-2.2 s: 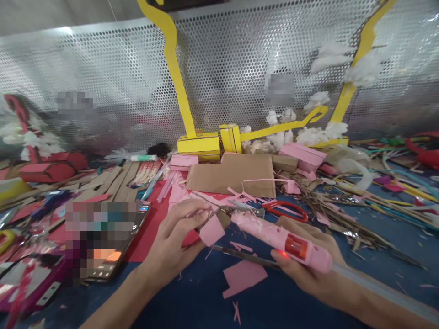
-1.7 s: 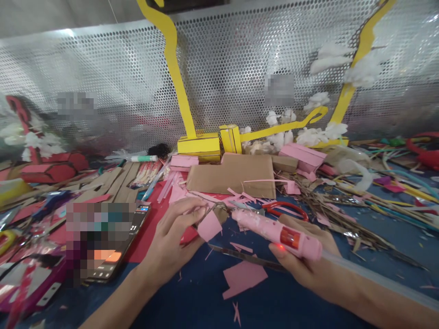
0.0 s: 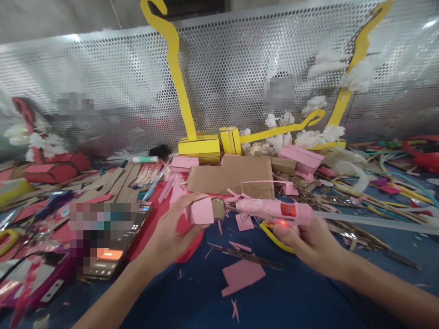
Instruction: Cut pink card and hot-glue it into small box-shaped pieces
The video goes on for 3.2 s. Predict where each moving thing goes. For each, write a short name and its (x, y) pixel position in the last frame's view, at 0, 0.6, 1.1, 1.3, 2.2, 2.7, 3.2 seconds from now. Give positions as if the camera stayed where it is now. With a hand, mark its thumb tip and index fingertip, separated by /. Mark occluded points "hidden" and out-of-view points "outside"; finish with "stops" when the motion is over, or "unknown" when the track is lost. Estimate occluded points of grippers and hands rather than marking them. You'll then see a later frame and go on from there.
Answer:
pink hot glue gun: (274, 210) (276, 209) (277, 209) (277, 210) (276, 214) (275, 228) (274, 226)
left hand: (202, 220)/(202, 197) (201, 223)/(203, 198) (202, 224)/(202, 199) (202, 223)/(200, 198) (204, 223)/(199, 197) (207, 228)/(201, 200) (205, 226)/(200, 201)
right hand: (271, 224)/(275, 238) (273, 222)/(259, 216) (273, 222)/(265, 230) (273, 225)/(269, 236) (272, 227)/(256, 212) (270, 244)/(253, 235) (270, 240)/(256, 235)

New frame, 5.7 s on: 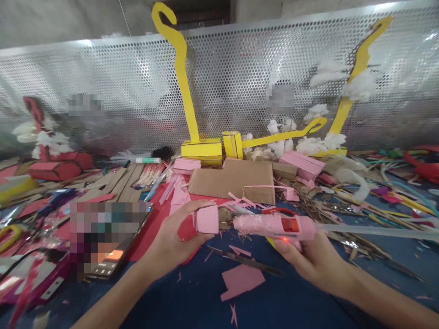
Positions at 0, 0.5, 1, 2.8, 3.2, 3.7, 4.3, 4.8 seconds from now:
pink hot glue gun: hidden (276, 219) (276, 220) hidden (387, 219) (390, 223) stops
pink-covered cardboard box: (212, 219) (213, 221) (211, 219) (200, 206) stops
small pink card square: (246, 228) (246, 228) (246, 228) (246, 228) (246, 228) (246, 228) (243, 228) (223, 315)
left hand: (207, 232)/(209, 205) (208, 234)/(210, 206) (207, 232)/(208, 205) (201, 215)/(193, 189) (200, 214)/(194, 190) (201, 214)/(194, 189) (202, 218)/(198, 192) (205, 220)/(199, 193)

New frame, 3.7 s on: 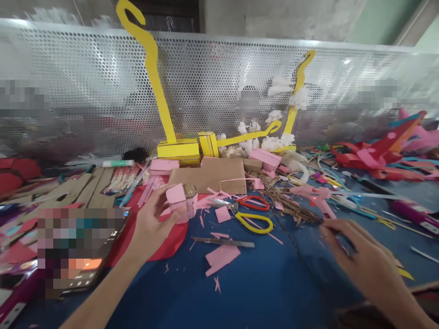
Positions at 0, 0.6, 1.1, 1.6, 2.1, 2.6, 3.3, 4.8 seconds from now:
small pink card square: (223, 214) (220, 215) (206, 270) (196, 187) (199, 187) (192, 196) (194, 197) (196, 200)
left hand: (183, 208)/(175, 187) (185, 211)/(179, 189) (187, 213)/(181, 190) (188, 217)/(182, 194) stops
right hand: (326, 230)/(323, 227) (226, 216)/(213, 207) (212, 257)/(204, 266) (202, 185)/(206, 182) (207, 182)/(201, 182) (199, 192)/(203, 192) stops

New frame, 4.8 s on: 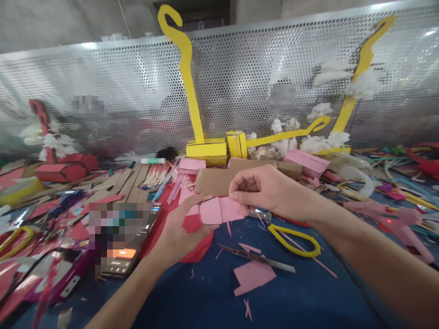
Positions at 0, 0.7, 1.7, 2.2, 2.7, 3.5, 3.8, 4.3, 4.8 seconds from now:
pink-covered cardboard box: (217, 211) (211, 205) (221, 216) (224, 221) stops
small pink card square: (232, 209) (223, 196) (233, 206) (237, 210) (237, 211) stops
metal craft knife: (258, 259) (258, 259) (258, 228) (249, 233) (252, 228) (252, 230) (250, 230) stops
left hand: (213, 224)/(210, 197) (211, 218)/(202, 191) (216, 228)/(211, 205) (219, 235)/(212, 211) (219, 235)/(212, 211) (218, 235)/(213, 212) stops
right hand: (231, 197)/(234, 201) (252, 173)/(252, 180) (267, 239)/(259, 243) (257, 240)/(254, 247) (260, 238)/(255, 242) (258, 239)/(260, 250) (258, 239)/(257, 247) (256, 241)/(256, 252) (257, 241)/(257, 254)

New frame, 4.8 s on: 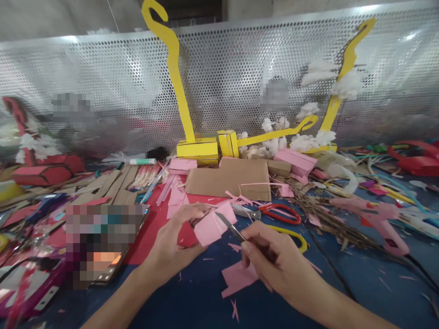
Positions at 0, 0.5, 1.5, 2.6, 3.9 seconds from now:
pink-covered cardboard box: (213, 226) (219, 231) (225, 243) (222, 230) (214, 223)
small pink card square: (225, 215) (233, 227) (240, 242) (235, 225) (226, 212)
metal craft knife: (237, 234) (270, 218) (269, 216) (264, 217) (238, 243)
left hand: (205, 238)/(201, 215) (211, 239)/(212, 217) (214, 243)/(228, 228) (211, 239)/(213, 217) (211, 238)/(200, 217)
right hand: (243, 241)/(244, 254) (256, 222)/(252, 227) (246, 227)/(250, 237) (245, 229)/(251, 239) (236, 249)/(231, 283)

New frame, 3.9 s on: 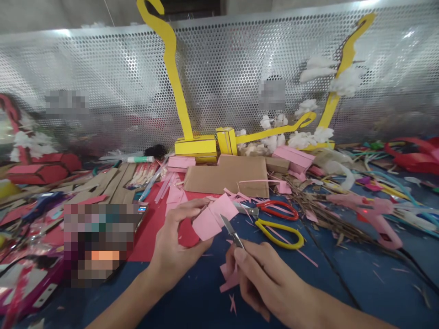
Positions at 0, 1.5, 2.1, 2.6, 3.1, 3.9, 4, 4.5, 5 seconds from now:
pink-covered cardboard box: (212, 219) (219, 227) (219, 224) (218, 223) (218, 222) (192, 207) (191, 207) (177, 204) (185, 210)
small pink card square: (224, 208) (233, 218) (232, 215) (229, 214) (228, 212) (200, 185) (198, 185) (182, 176) (194, 182)
metal craft knife: (236, 239) (238, 237) (239, 232) (242, 230) (246, 231) (253, 264) stops
red and yellow scissors: (258, 215) (258, 215) (258, 215) (258, 215) (258, 215) (259, 213) (259, 212) (266, 216) (271, 206)
left hand: (209, 234)/(197, 214) (212, 241)/(207, 224) (211, 237)/(207, 220) (211, 237)/(209, 220) (211, 237)/(207, 220) (194, 209)/(180, 192) (193, 208)/(179, 191) (175, 194)/(163, 181) (184, 197)/(180, 184)
right hand: (234, 245)/(229, 278) (233, 242)/(241, 286) (233, 237)/(244, 278) (236, 237)/(249, 269) (241, 233)/(255, 259) (282, 226)/(265, 212) (283, 224)/(266, 212) (266, 228)/(266, 215) (263, 217)/(263, 201)

